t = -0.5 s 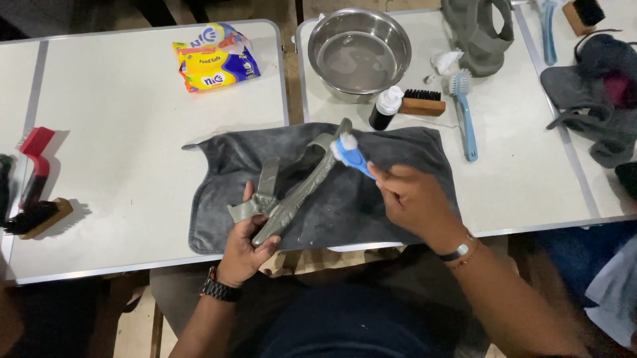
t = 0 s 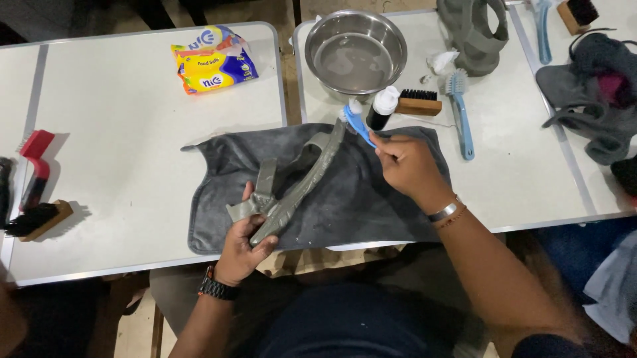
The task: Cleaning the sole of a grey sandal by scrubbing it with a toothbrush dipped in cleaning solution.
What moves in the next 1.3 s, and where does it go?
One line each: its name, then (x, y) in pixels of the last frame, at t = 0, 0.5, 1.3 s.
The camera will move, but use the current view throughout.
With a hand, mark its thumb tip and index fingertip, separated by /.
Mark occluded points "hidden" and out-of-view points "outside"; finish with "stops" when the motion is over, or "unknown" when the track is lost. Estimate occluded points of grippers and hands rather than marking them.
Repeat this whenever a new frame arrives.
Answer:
blue scrub brush with white bristles: (360, 128) (370, 147) (384, 159)
left hand: (282, 238)/(270, 217) (280, 241)/(267, 220) (280, 225)/(272, 231)
right hand: (374, 150)/(364, 134) (381, 163)/(377, 150) (395, 181)/(395, 165)

